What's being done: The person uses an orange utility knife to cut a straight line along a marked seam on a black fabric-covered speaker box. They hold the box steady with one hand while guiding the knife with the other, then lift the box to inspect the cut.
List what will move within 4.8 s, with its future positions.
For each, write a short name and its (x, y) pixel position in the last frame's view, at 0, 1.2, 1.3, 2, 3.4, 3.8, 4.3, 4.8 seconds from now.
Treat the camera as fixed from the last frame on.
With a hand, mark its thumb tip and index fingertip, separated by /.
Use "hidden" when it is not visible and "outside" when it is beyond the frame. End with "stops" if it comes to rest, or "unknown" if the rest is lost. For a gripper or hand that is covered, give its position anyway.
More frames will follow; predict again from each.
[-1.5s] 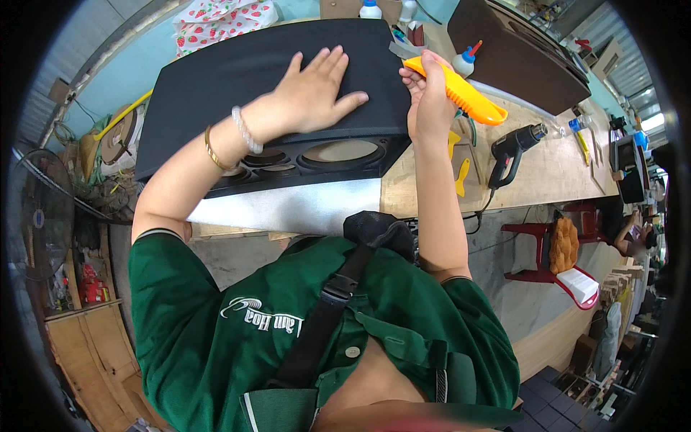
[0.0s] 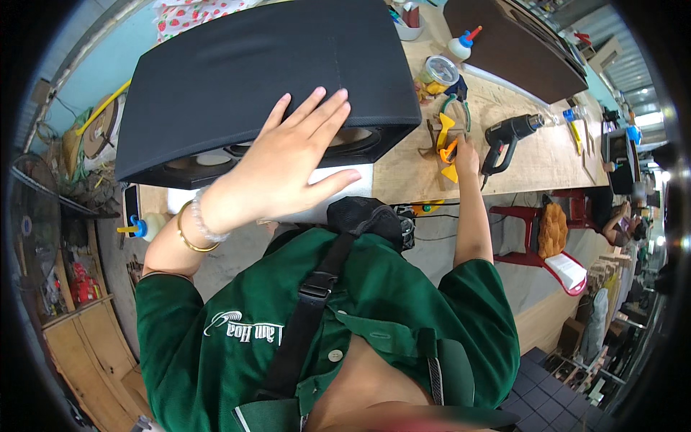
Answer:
black fabric-covered speaker box: (270, 92) (251, 96) (250, 97) (251, 102) (264, 155) (240, 150) (228, 148) (236, 154)
orange utility knife: (449, 150) (407, 166) (407, 166) hidden hidden hidden hidden hidden
left hand: (343, 169)/(343, 106) (140, 102)/(130, 98) (140, 101)/(130, 97) (153, 69)/(149, 60) (166, 146)/(151, 137) (220, 196)/(168, 151) (202, 194)/(153, 153) (209, 195)/(163, 162)
right hand: (459, 147)/(458, 139) (329, 60)/(346, 26) (331, 64)/(346, 29) (321, 178)/(330, 128) (378, 153)/(384, 112) (290, 238)/(272, 158) (280, 202)/(264, 168) (257, 156)/(252, 161)

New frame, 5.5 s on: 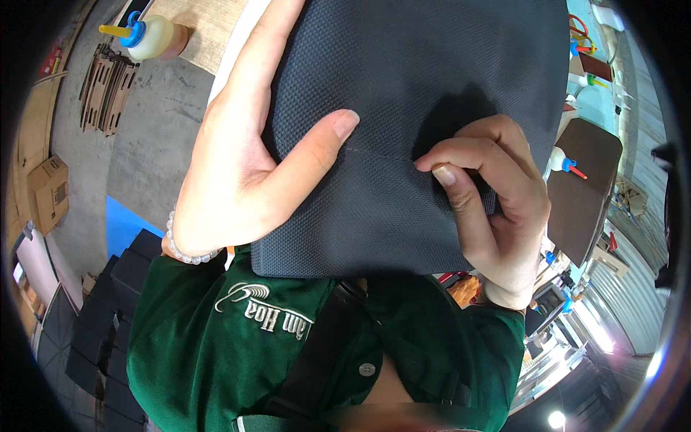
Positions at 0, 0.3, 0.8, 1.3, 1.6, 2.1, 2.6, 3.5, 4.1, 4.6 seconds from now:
black fabric-covered speaker box: (416, 108) (418, 115) (422, 126) (422, 126) (427, 124) (430, 126) (427, 123) stops
right hand: (440, 165)/(432, 165) (571, 160)/(589, 127) (604, 201)/(621, 184) (607, 206)/(622, 195) (611, 227)/(626, 221) (612, 229)/(623, 225) (612, 225)/(623, 222) (448, 169)/(432, 165) (451, 165)/(437, 161) (448, 165)/(433, 166)

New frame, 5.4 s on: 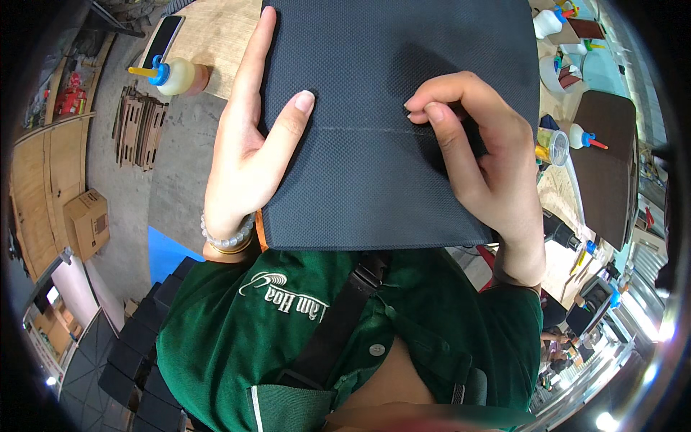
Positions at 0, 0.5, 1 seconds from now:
right hand: (437, 105)/(421, 102) (644, 293)/(645, 195) (636, 370)/(662, 285)

